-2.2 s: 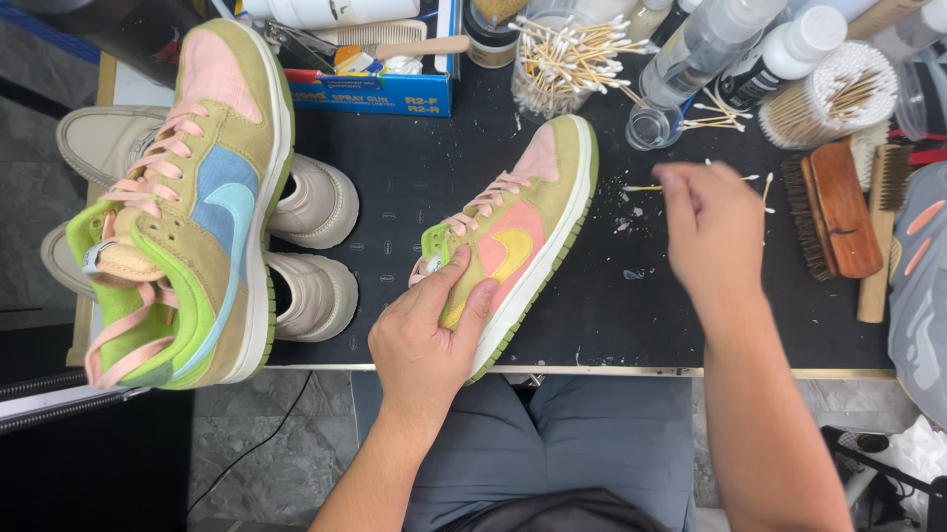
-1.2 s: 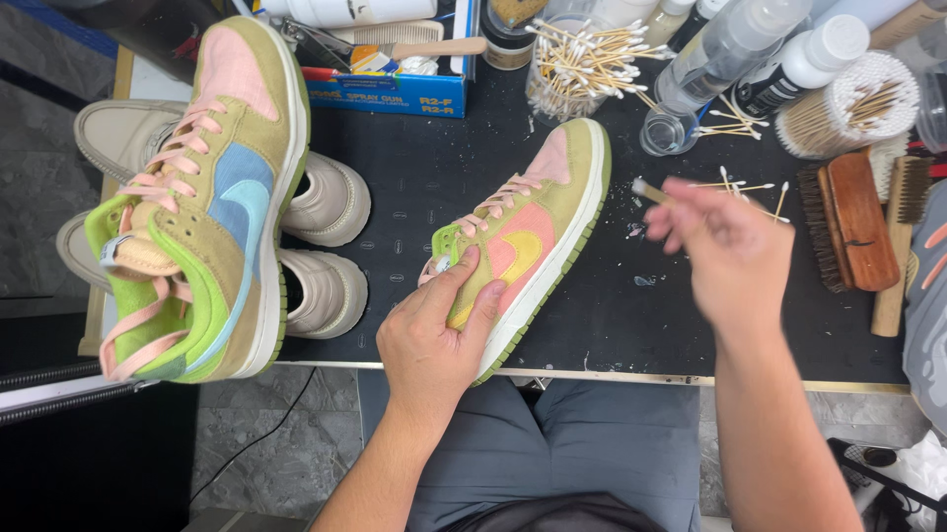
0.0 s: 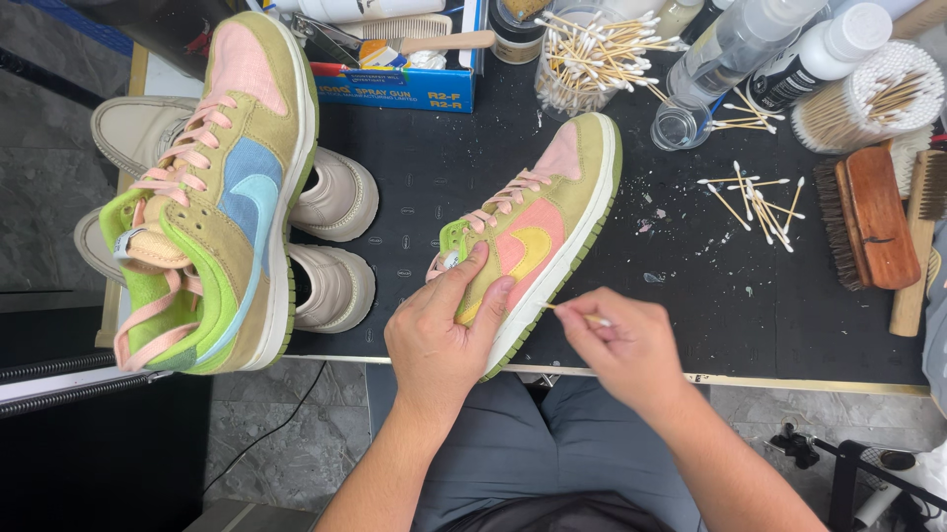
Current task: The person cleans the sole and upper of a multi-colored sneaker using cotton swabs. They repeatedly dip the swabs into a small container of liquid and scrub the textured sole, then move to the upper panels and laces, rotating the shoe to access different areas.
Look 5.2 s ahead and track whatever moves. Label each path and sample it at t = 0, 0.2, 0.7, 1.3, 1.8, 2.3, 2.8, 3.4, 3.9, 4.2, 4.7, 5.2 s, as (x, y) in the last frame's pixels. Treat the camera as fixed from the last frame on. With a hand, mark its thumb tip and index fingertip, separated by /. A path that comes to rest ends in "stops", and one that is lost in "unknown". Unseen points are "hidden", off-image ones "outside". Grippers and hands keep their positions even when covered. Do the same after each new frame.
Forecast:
multicolored suede sneaker with pink laces (right shoe): (530, 236) (530, 237) (528, 235) (529, 237) (529, 237) (528, 237) (528, 238) (517, 247) (509, 271) (513, 295) (535, 275) (534, 272)
wooden cotton swab: (577, 313) (577, 315) (577, 305) (577, 303) (574, 310) (570, 320) (583, 304) (620, 285) (655, 281) (680, 274) (727, 288) (730, 308)
left hand: (512, 282)/(484, 249) (509, 280)/(483, 248) (505, 280)/(479, 248) (508, 283)/(483, 248) (509, 283)/(481, 248) (508, 280)/(481, 248) (493, 278)/(484, 250) (475, 275)/(464, 249) (460, 295)/(452, 263) (466, 327)/(459, 294) (482, 307)/(454, 248) (466, 276)/(442, 227)
right hand: (564, 314)/(565, 312) (561, 318)/(563, 316) (567, 309)/(568, 306) (568, 306)/(570, 307) (563, 311)/(569, 314) (556, 317)/(558, 323) (574, 301)/(575, 311) (620, 282)/(616, 291) (646, 281)/(633, 303) (643, 296)/(653, 288) (637, 325)/(692, 295) (643, 331)/(693, 309)

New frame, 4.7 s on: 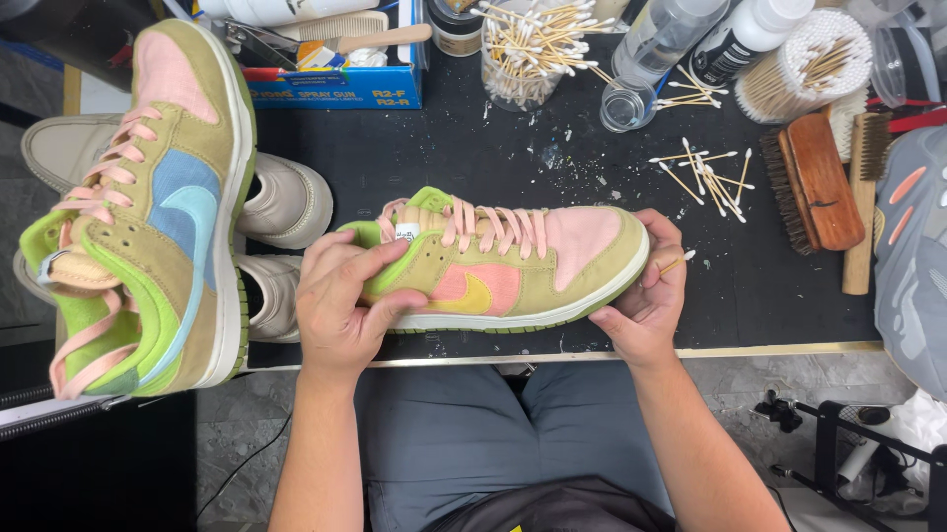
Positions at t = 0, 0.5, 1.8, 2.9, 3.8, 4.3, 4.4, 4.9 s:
multicolored suede sneaker with pink laces (right shoe): (485, 267) (484, 264) (430, 245) stops
wooden cotton swab: (675, 262) (680, 281) (633, 105) (592, 289) (596, 279) (586, 291) (598, 279) (590, 287)
left hand: (433, 304)/(398, 248) (413, 275)/(385, 228) (548, 298)/(554, 224) (553, 289)/(566, 215) stops
right hand: (592, 307)/(644, 271) (597, 313)/(646, 286) (636, 107)/(638, 105) (583, 281)/(587, 279) (587, 267)/(589, 267) (574, 282)/(580, 279) (586, 267)/(588, 265) (578, 279)/(582, 278)

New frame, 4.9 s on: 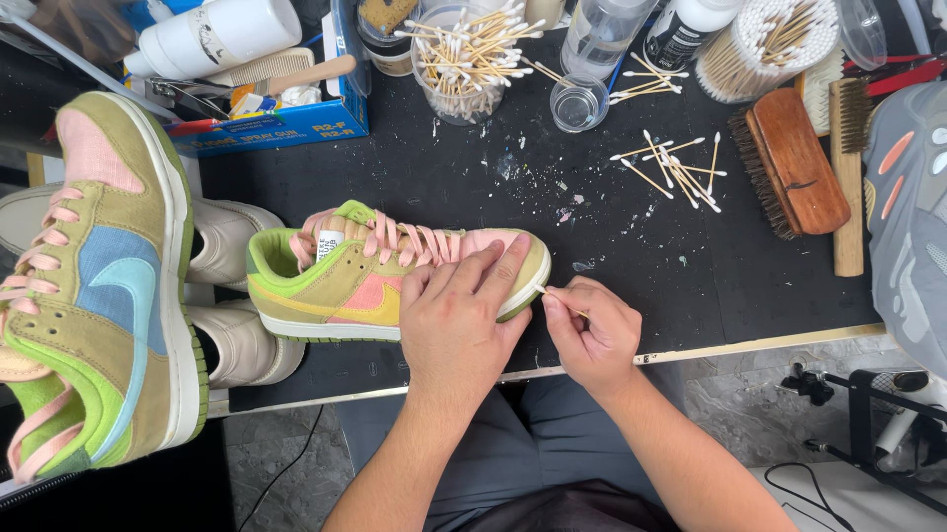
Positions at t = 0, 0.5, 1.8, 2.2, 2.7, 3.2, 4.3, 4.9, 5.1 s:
multicolored suede sneaker with pink laces (right shoe): (392, 275) (391, 277) (392, 278) (391, 278) (392, 274) (388, 276) (436, 294) (436, 256) (445, 262)
wooden cotton swab: (564, 301) (572, 291) (570, 301) (570, 297) (597, 275) (608, 276) (641, 251) (648, 251) (619, 262)
left hand: (526, 306)/(524, 234) (527, 307)/(524, 235) (525, 307)/(523, 236) (525, 306)/(523, 237) (527, 300)/(526, 235) (520, 311)/(504, 261) (482, 372)/(478, 377) (383, 277)/(321, 262) (387, 265)/(336, 256)
right hand: (550, 294)/(554, 294) (559, 279)/(560, 279) (553, 289)/(553, 291) (556, 286)/(555, 286) (585, 271)/(587, 273) (605, 280)/(597, 288) (595, 271)/(617, 272) (597, 317)/(632, 296) (576, 321)/(607, 291)

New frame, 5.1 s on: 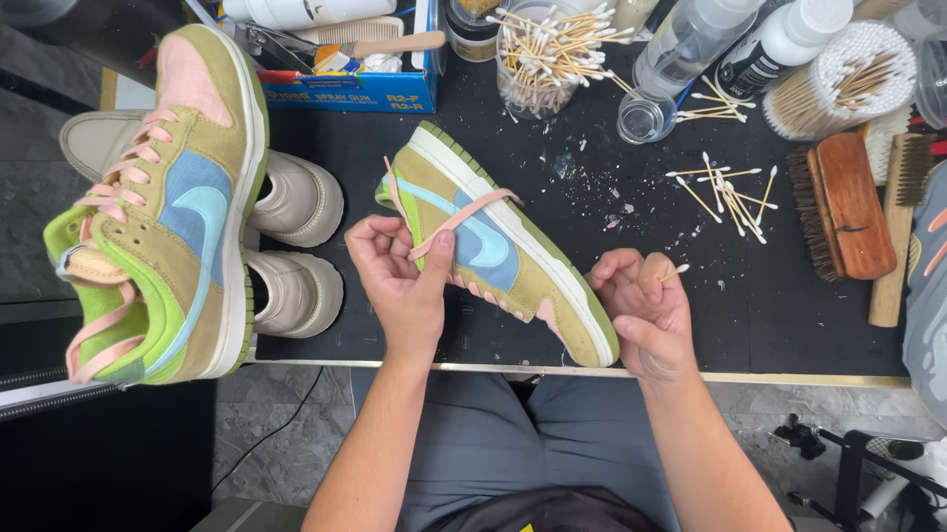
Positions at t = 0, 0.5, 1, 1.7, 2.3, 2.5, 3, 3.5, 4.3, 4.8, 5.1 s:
multicolored suede sneaker with pink laces (right shoe): (500, 247) (501, 248) (497, 251) (504, 252) (510, 304) (514, 305) (566, 248) (555, 257) (573, 238) (527, 278) (520, 279)
wooden cotton swab: (670, 273) (657, 276) (653, 276) (609, 306) (633, 236) (658, 200) (687, 213) (691, 218) (767, 245) (749, 259) (704, 284)
left hand: (444, 241)/(397, 224) (459, 247)/(452, 237) (413, 241)/(418, 220) (486, 240)/(491, 221) (495, 278)/(504, 266) (510, 267)/(518, 252) (542, 313)/(482, 214) (528, 312)/(489, 220) (459, 302)/(441, 247) (427, 311)/(408, 249) (290, 391)/(241, 416)
right hand: (618, 324)/(652, 300) (619, 329)/(639, 299) (623, 333)/(636, 300) (548, 374)/(586, 320) (574, 296)/(601, 258) (594, 266)/(616, 203) (630, 250)/(649, 202) (625, 252)/(649, 215) (728, 262)/(735, 208) (698, 269)/(711, 274) (674, 293)/(684, 298)

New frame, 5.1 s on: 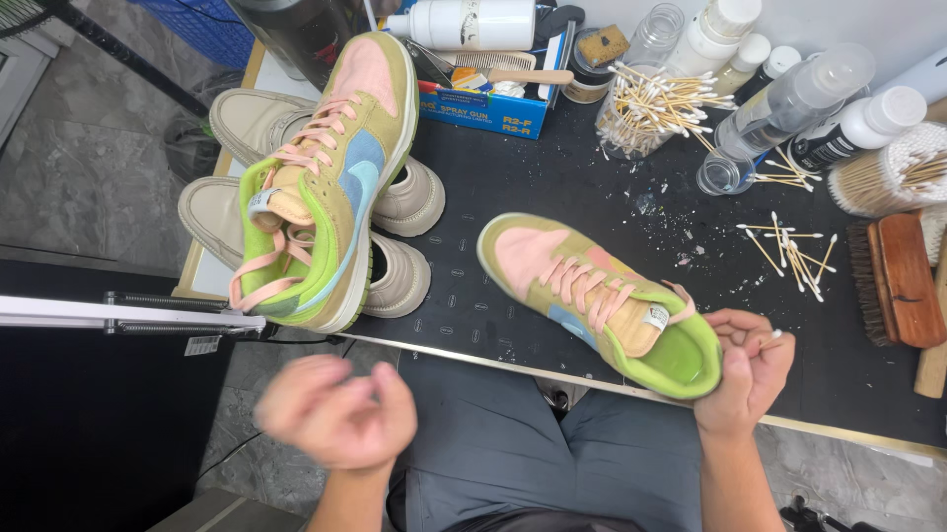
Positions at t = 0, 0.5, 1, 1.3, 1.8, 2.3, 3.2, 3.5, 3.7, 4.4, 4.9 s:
multicolored suede sneaker with pink laces (right shoe): (599, 306) (524, 278) (530, 254) stops
multicolored suede sneaker with pink laces (left shoe): (329, 189) (306, 184) (662, 301) (637, 311) (683, 318) (704, 307) (689, 302) (689, 302) (689, 302) (689, 302) (727, 298)
wooden cotton swab: (768, 340) (605, 326) (744, 267) (831, 231) hidden hidden hidden hidden hidden hidden (853, 182)
left hand: (388, 364)/(356, 374) (325, 299)/(232, 287) (569, 430)/(535, 373) (586, 378)/(573, 356) (606, 387)/(575, 324) (603, 362)/(597, 321) (477, 257)/(448, 195) (470, 250)/(437, 189) (469, 250)/(434, 188) (523, 273)/(475, 202) (728, 389)/(752, 289)
right hand: (738, 344)/(745, 351) (538, 374)/(589, 344) (701, 329)/(675, 330) (827, 253)/(801, 240) (766, 137)/(852, 53) (791, 291)/(818, 243) (844, 291)/(841, 267) (860, 287)/(862, 282) (831, 272)/(836, 267) (781, 276)/(787, 273) (862, 206)/(885, 191)

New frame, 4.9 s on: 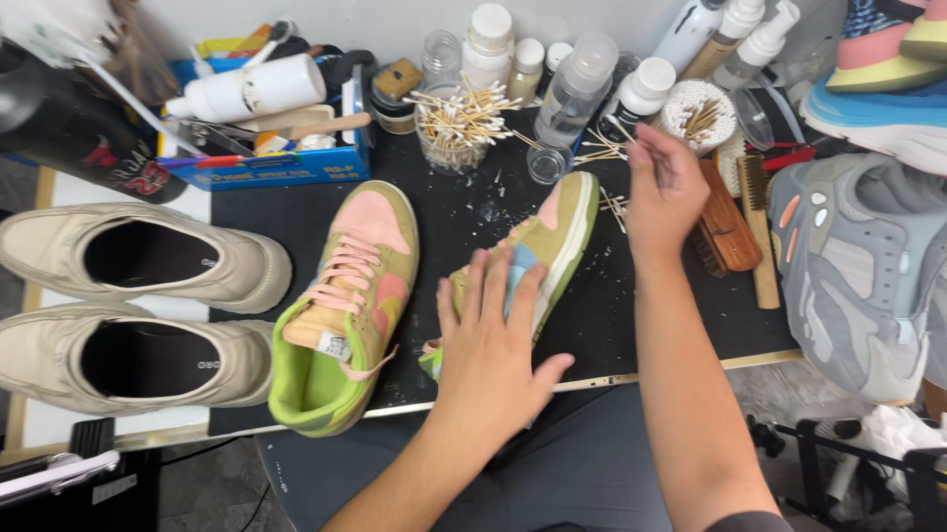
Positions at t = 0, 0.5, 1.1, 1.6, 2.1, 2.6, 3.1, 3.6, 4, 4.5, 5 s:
multicolored suede sneaker with pink laces (left shoe): (530, 273) (492, 286) (468, 234) (441, 217) (472, 231) (458, 255) (456, 275) (449, 275) stops
wooden cotton swab: (623, 132) (609, 159) (608, 161) (576, 184) (604, 172) (579, 185) (581, 198) (561, 168) (557, 165) (569, 193) (516, 244)
left hand: (561, 352)/(539, 261) (494, 325)/(476, 223) (494, 274)/(430, 234) (470, 263)/(407, 248) (372, 285)/(361, 239) (484, 324)/(482, 231) (477, 313)/(482, 219) (486, 307)/(467, 219) stops
right hand: (637, 149)/(647, 132) (612, 160)/(612, 158) (614, 161)/(603, 164) (564, 237)/(564, 208) (595, 217)/(592, 196) (573, 236)/(570, 209) (583, 185)/(578, 216) (565, 168)/(567, 170) (544, 163)/(554, 162) (571, 191)/(578, 191) (513, 249)/(518, 236)

